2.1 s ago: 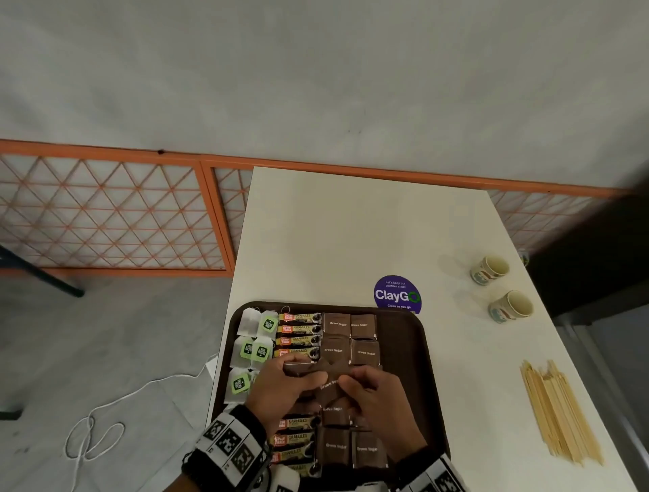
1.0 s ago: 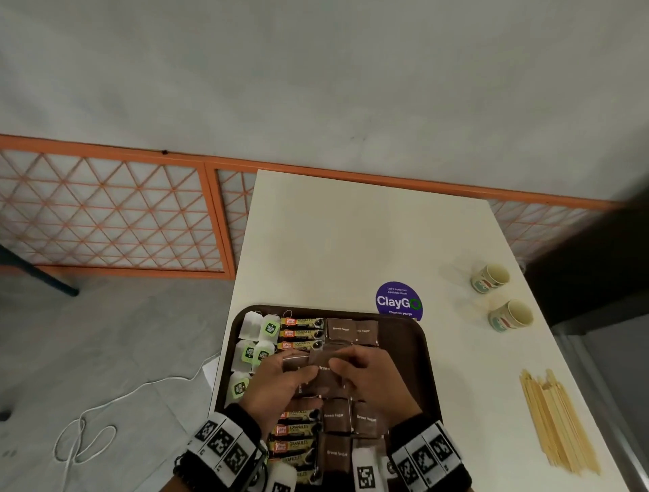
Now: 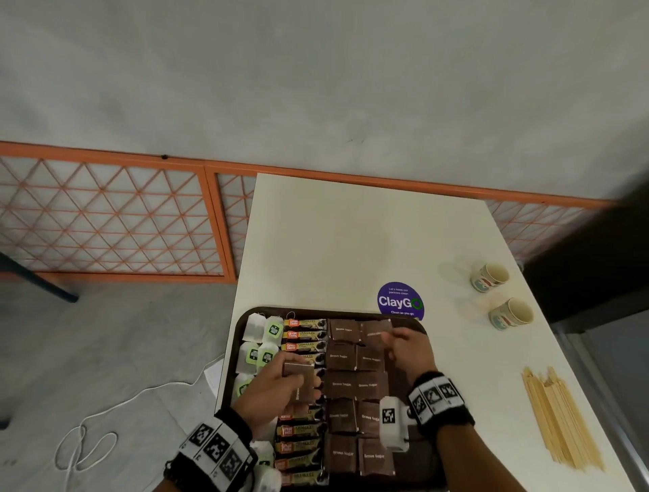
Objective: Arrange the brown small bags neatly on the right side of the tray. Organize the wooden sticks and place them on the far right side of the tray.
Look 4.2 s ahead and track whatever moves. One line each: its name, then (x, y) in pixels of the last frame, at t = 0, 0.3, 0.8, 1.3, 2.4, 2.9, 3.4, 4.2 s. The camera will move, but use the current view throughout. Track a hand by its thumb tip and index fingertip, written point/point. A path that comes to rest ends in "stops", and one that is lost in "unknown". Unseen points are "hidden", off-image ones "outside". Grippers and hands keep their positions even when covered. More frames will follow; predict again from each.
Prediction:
brown sugar packet: (299, 381) (288, 390) (323, 396) (343, 352) (351, 353) stops
bundle of wooden stir sticks: (561, 418) (561, 418) (561, 418) (561, 418) (561, 418) (552, 404) (535, 393) (527, 394)
left hand: (299, 380)/(308, 365) (285, 402)/(295, 363) (313, 395)/(309, 364) (292, 380)/(291, 375) (541, 412)/(531, 418) (540, 400)/(543, 408) (532, 388)/(535, 393) (521, 385)/(521, 389)
right hand: (383, 335)/(383, 336) (374, 332)/(387, 336) (324, 405)/(322, 404) (351, 350)/(354, 357) (567, 409)/(589, 414) (535, 406)/(557, 409) (533, 406)/(530, 400) (523, 392)/(525, 392)

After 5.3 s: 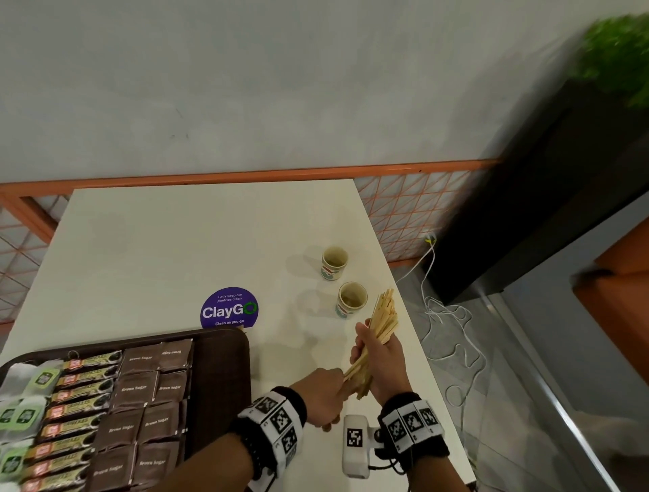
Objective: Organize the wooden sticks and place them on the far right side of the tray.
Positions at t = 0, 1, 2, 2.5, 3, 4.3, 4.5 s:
bundle of wooden stir sticks: (371, 343) (329, 332) (295, 373) (241, 419) (162, 487) (219, 441) (213, 444)
left hand: (355, 385)/(342, 394) (307, 320)/(338, 326) (287, 306)/(302, 337) (265, 351)/(263, 373) (163, 409)/(148, 447) outside outside
right hand: (358, 327)/(360, 330) (288, 327)/(300, 329) (291, 382)/(296, 375) (247, 414)/(247, 424) outside (197, 450)/(229, 423) (202, 441)/(220, 426)

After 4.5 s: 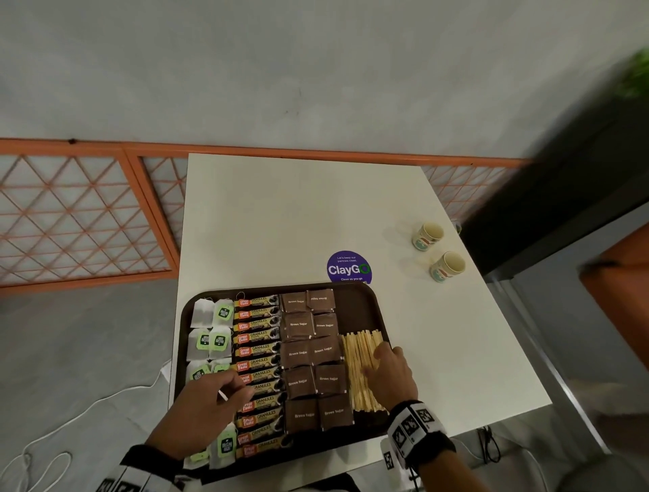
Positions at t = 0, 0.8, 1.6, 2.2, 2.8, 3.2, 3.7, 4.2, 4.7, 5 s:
bundle of wooden stir sticks: (364, 369) (355, 300) stops
dark brown serving tray: (284, 370) (284, 370) (289, 313) (285, 286) (282, 287) stops
printed paper cup: (427, 236) (427, 236) (427, 236) (427, 236) (427, 236) (427, 236) (427, 236) (426, 237) (385, 252) (382, 254)
printed paper cup: (446, 267) (446, 267) (446, 267) (446, 267) (446, 267) (446, 267) (446, 267) (440, 272) (403, 283) (398, 287)
left hand: (253, 388)/(243, 403) (163, 437)/(160, 454) (189, 391)/(186, 390) (184, 354)/(189, 349) (186, 357)/(191, 353) (191, 313)/(185, 314) (413, 245)/(397, 232) (435, 249)/(425, 230) (393, 264)/(385, 242) (390, 267)/(383, 244)
right hand: (365, 364)/(375, 354) (399, 394)/(406, 394) (385, 345)/(390, 345) (376, 319)/(380, 320) (374, 318)/(377, 321) (422, 320)/(424, 331) (439, 276)/(448, 264) (431, 278)/(434, 267) (395, 292)/(398, 277) (389, 297)/(395, 282)

